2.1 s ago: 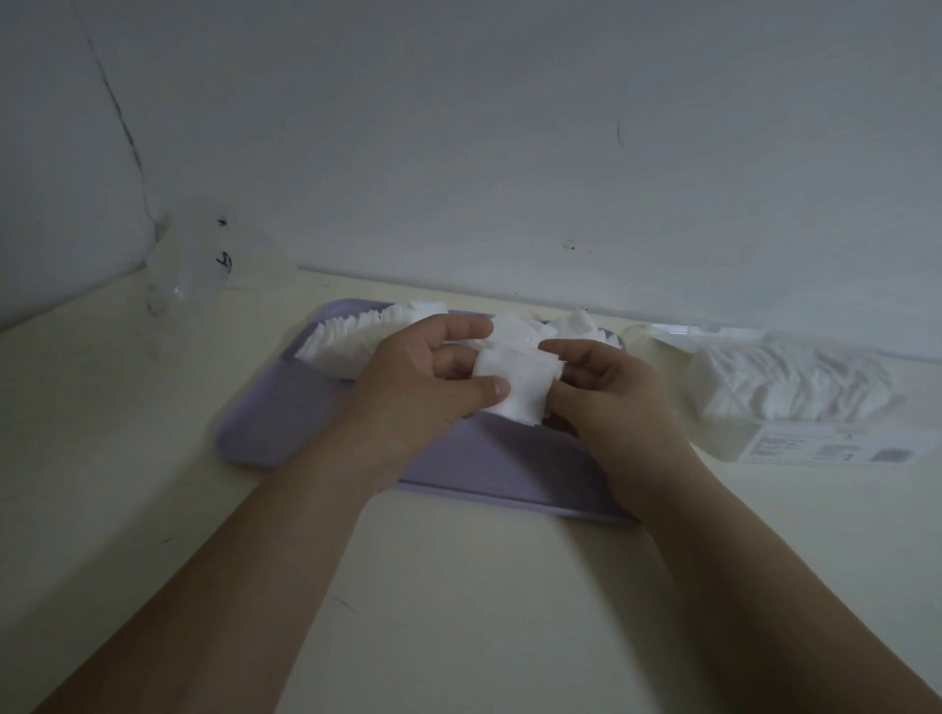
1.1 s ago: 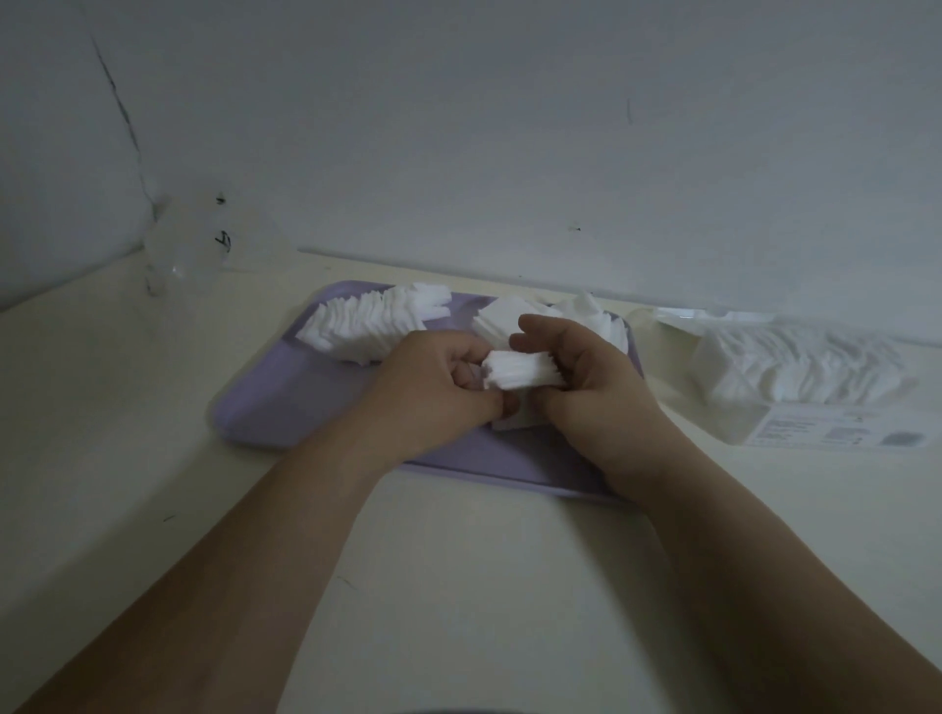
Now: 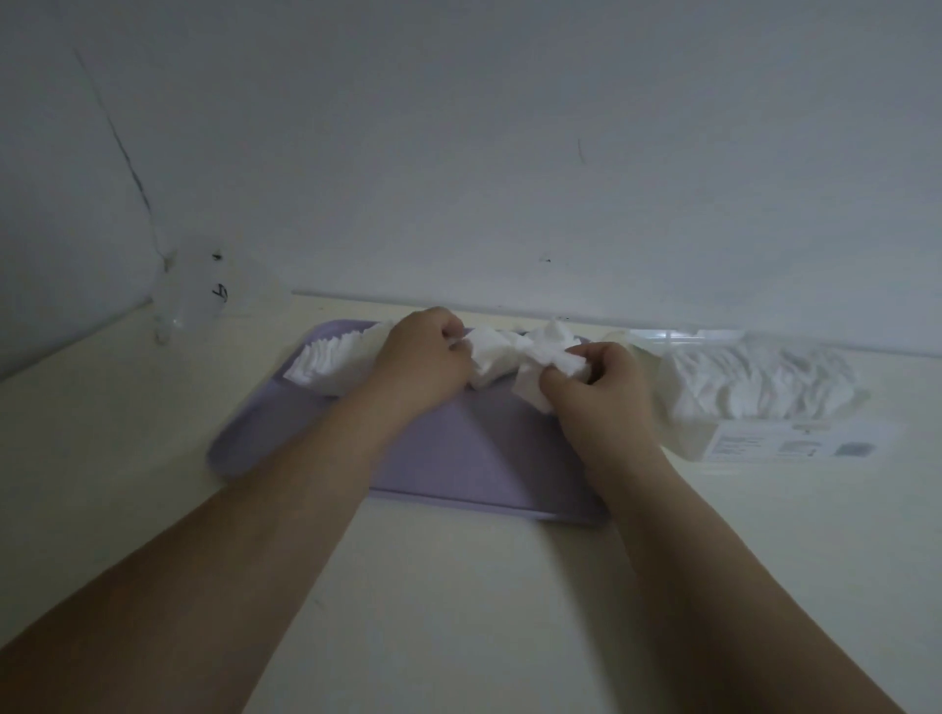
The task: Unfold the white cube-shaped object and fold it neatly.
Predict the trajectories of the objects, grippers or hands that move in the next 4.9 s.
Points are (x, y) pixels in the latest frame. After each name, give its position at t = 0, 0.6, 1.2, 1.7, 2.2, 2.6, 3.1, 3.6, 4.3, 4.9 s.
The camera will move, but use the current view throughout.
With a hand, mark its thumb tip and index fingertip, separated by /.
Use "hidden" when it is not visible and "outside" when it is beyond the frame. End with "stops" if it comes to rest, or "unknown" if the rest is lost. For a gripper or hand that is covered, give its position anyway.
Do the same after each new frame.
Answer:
stack of white cotton pads: (549, 377) (529, 374) (522, 376) (518, 380) (548, 356) (490, 374) (488, 382) (538, 376) (503, 379) (489, 387)
white cotton pad: (486, 355) (460, 380) (439, 369) (452, 375) (460, 370) (480, 380) hidden hidden hidden hidden
white cotton pad: hidden hidden hidden hidden (466, 428) (466, 428) (466, 428) (473, 422) (484, 393) hidden
left hand: (460, 341)/(461, 330) (448, 383)/(441, 362) (425, 372)/(427, 361) (432, 366)/(439, 350) (450, 363)/(442, 359) (463, 374)/(460, 366) (475, 380)/(455, 373) (483, 416)/(441, 418) (467, 386)/(466, 363) (475, 393)/(466, 377)
right hand: (552, 371)/(564, 354) (532, 372)/(540, 363) (526, 373)/(535, 364) (518, 378)/(527, 362) (552, 353)/(563, 333) (503, 384)/(503, 355) (492, 361)/(494, 365) (542, 372)/(553, 351) (502, 384)/(518, 360) (508, 371)/(503, 366)

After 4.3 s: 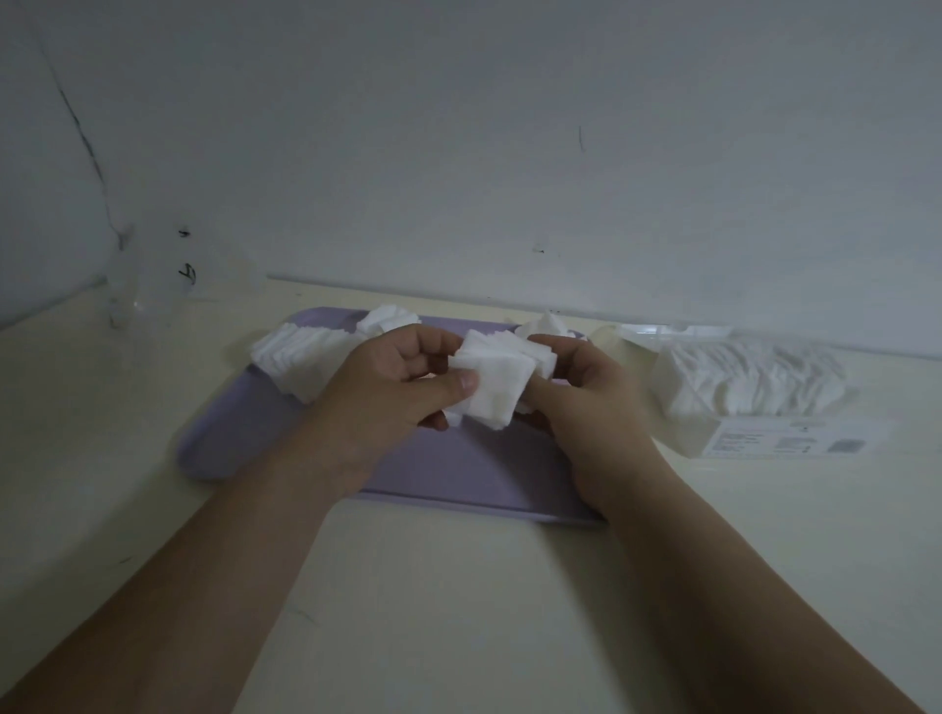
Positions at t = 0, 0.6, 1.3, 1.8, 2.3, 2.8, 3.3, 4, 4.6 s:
stack of white cotton pads: (503, 372) (488, 381) (506, 379) (498, 367) (500, 394) (513, 372) (520, 366) (492, 376) (496, 376)
white cotton pad: (424, 410) (424, 410) (424, 410) (424, 410) (424, 410) (424, 410) (421, 391) (469, 386) hidden
left hand: (467, 380)/(467, 355) (474, 387)/(463, 370) (482, 379)/(473, 369) (485, 390)/(458, 362) (502, 431)/(489, 397) (427, 373)/(426, 343) (439, 383)/(427, 367) (470, 382)/(457, 372) (471, 396)/(453, 375)
right hand: (502, 378)/(517, 353) (509, 364)/(503, 359) (512, 369)/(520, 347) (486, 407)/(499, 350) (506, 423)/(499, 348) (520, 393)/(528, 338) (527, 372)/(549, 339) (509, 399)/(509, 353) (504, 408)/(499, 345)

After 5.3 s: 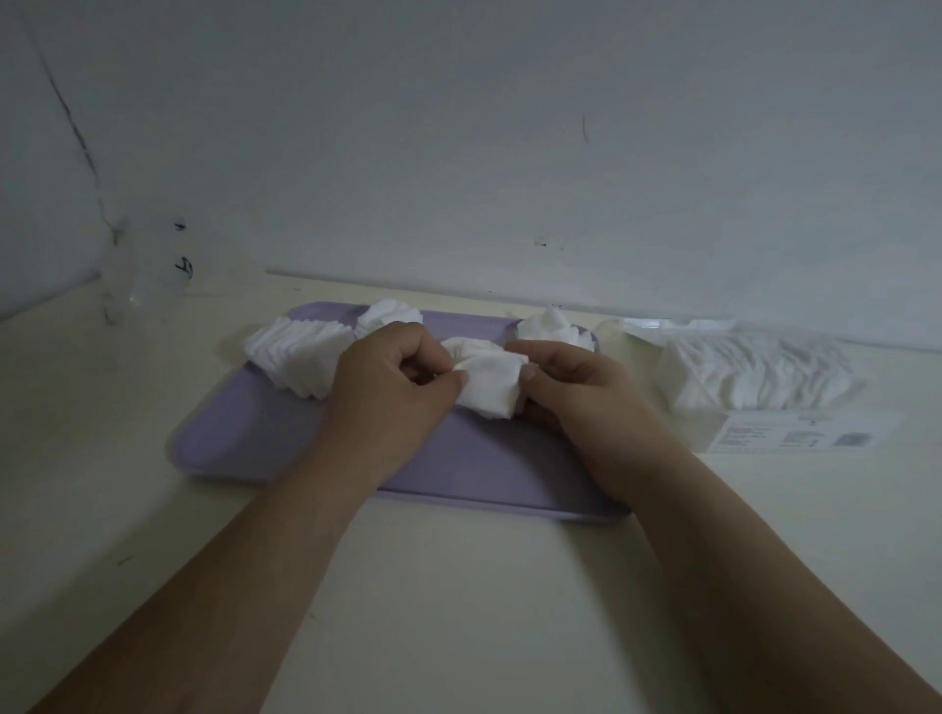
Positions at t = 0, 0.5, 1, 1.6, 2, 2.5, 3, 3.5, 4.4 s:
stack of white cotton pads: (489, 377) (499, 373) (497, 378) (491, 387) (492, 384) (538, 365) (545, 352) (527, 355) (493, 385)
white cotton pad: (469, 351) (469, 351) (469, 351) (469, 351) (469, 351) (469, 351) (476, 346) (495, 374) hidden
left hand: (453, 379)/(443, 380) (464, 378)/(458, 365) (470, 387)/(476, 377) (499, 426)/(490, 364) (495, 433)/(494, 384) (441, 379)/(453, 347) (474, 364)/(452, 368) (482, 379)/(483, 368) (485, 418)/(460, 359)
right hand: (518, 375)/(507, 358) (525, 379)/(517, 350) (519, 388)/(513, 346) (521, 428)/(495, 338) (517, 435)/(505, 324) (535, 374)/(558, 313) (550, 362)/(579, 317) (518, 361)/(551, 319) (493, 420)/(503, 338)

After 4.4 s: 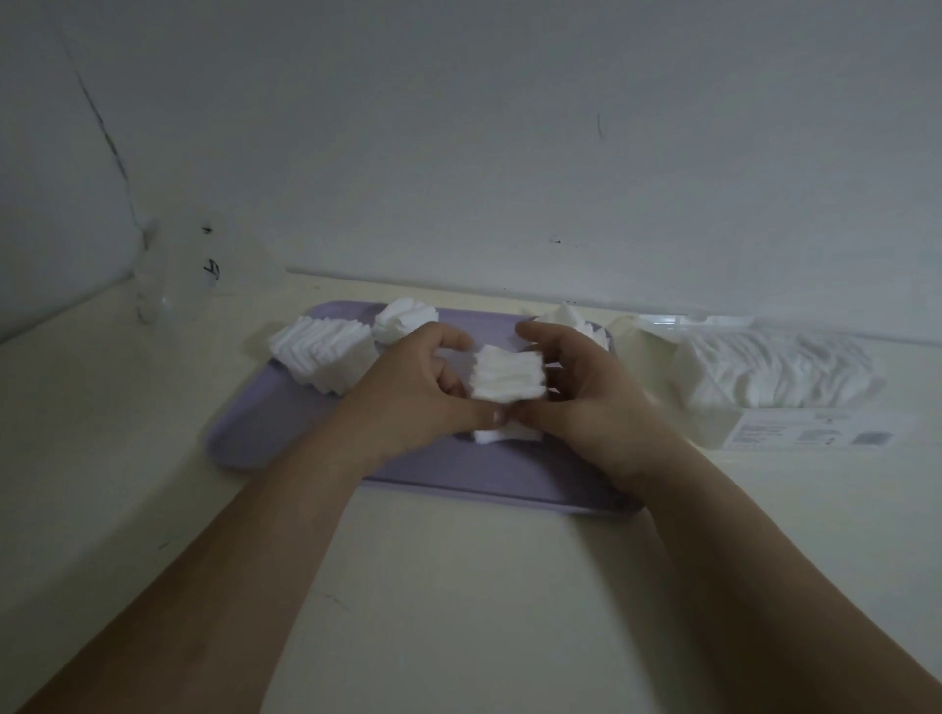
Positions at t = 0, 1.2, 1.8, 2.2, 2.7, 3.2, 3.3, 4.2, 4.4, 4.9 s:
stack of white cotton pads: (508, 383) (523, 353) (841, 326) (803, 372) (742, 366) (745, 383) (743, 381) hidden hidden hidden
stack of white cotton pads: (574, 324) (574, 324) (574, 324) (574, 324) (574, 324) (574, 324) (574, 324) (574, 324) (600, 356) (510, 383)
left hand: (500, 414)/(475, 357) (513, 390)/(513, 355) (730, 336)/(745, 316) (741, 387)/(747, 366) (740, 390)/(723, 348) (758, 399)/(720, 373) (735, 396)/(719, 374) (591, 374)/(612, 327) (588, 383)/(597, 375) (501, 407)/(514, 368)
right hand: (508, 417)/(518, 337) (538, 403)/(528, 319) (843, 329)/(816, 329) (788, 354)/(784, 374) (739, 402)/(786, 382) (750, 411)/(770, 393) (737, 409)/(761, 391) (627, 398)/(608, 373) (617, 393)/(599, 357) (530, 400)/(530, 367)

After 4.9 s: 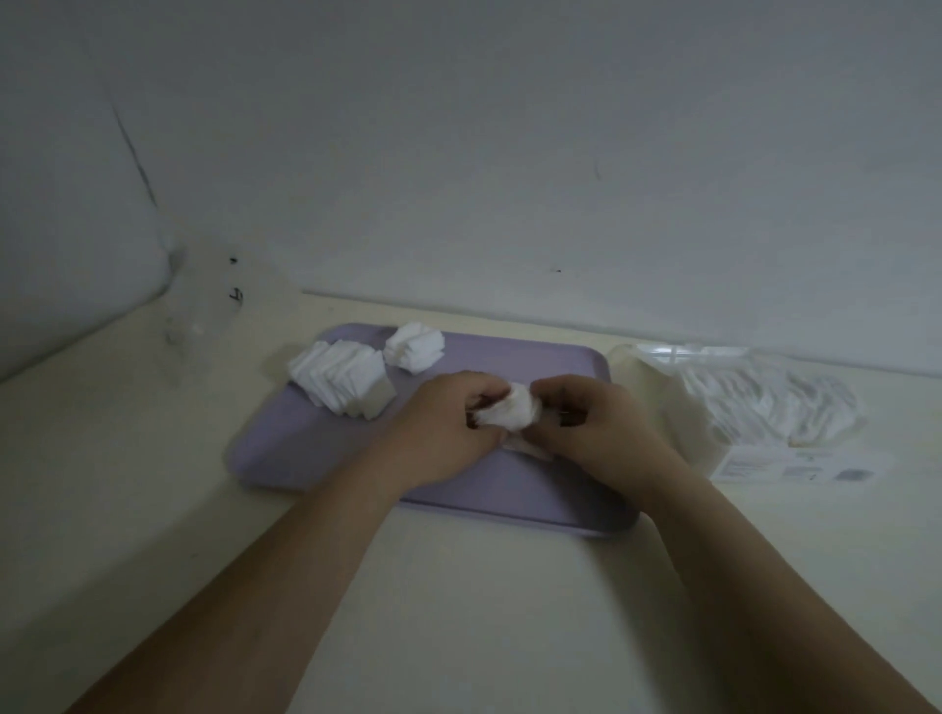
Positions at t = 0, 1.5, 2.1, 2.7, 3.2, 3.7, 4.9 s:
stack of white cotton pads: (509, 409) (528, 388) (529, 396) (517, 394) (501, 400) (493, 402) (610, 382)
white cotton pad: (527, 446) (527, 446) (527, 446) (527, 446) (527, 446) (527, 446) (548, 443)
left hand: (500, 432)/(513, 395) (511, 414)/(510, 368) (503, 398)/(515, 390) (509, 409)/(504, 390) (505, 426)/(496, 407) (500, 425)/(478, 418) (545, 451)/(523, 433)
right hand: (528, 426)/(528, 395) (560, 380)/(550, 364) (553, 384)/(563, 401) (539, 408)/(533, 383) (529, 419)/(520, 376) (521, 377)/(509, 380) (592, 383)/(606, 377)

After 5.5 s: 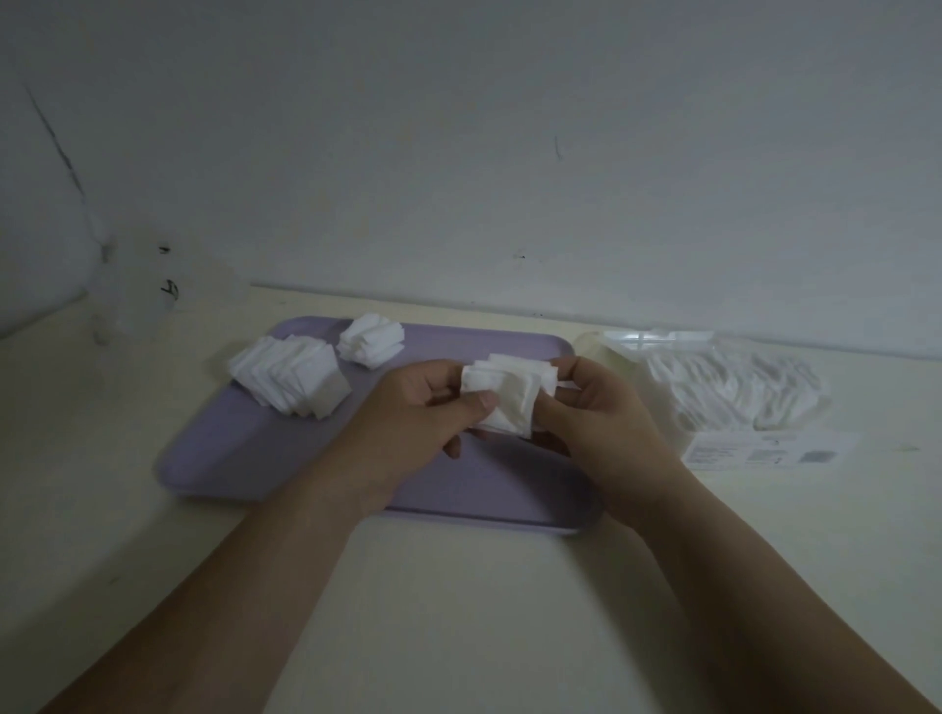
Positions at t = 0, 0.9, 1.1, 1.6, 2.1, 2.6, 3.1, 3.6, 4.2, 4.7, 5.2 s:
stack of white cotton pads: (511, 390) (508, 388) (518, 382) (506, 389) (503, 393) (489, 409) (521, 375) (799, 344) (744, 383) (719, 401) hidden
left hand: (482, 398)/(496, 390) (479, 385)/(472, 376) (465, 365)/(458, 372) (483, 387)/(475, 387) (499, 423)/(479, 370) (496, 444)/(479, 424) (520, 399)/(511, 383) (717, 369)/(722, 349) (720, 413)/(716, 397) (717, 412)/(695, 389) (386, 360)/(388, 336)
right hand: (524, 389)/(526, 383) (542, 372)/(515, 383) (552, 367)/(524, 380) (537, 377)/(513, 376) (504, 423)/(509, 388) (511, 433)/(507, 371) (532, 414)/(536, 352) (819, 340)/(818, 344) (771, 383)/(773, 373) (742, 399)/(769, 407) (426, 406)/(430, 389)

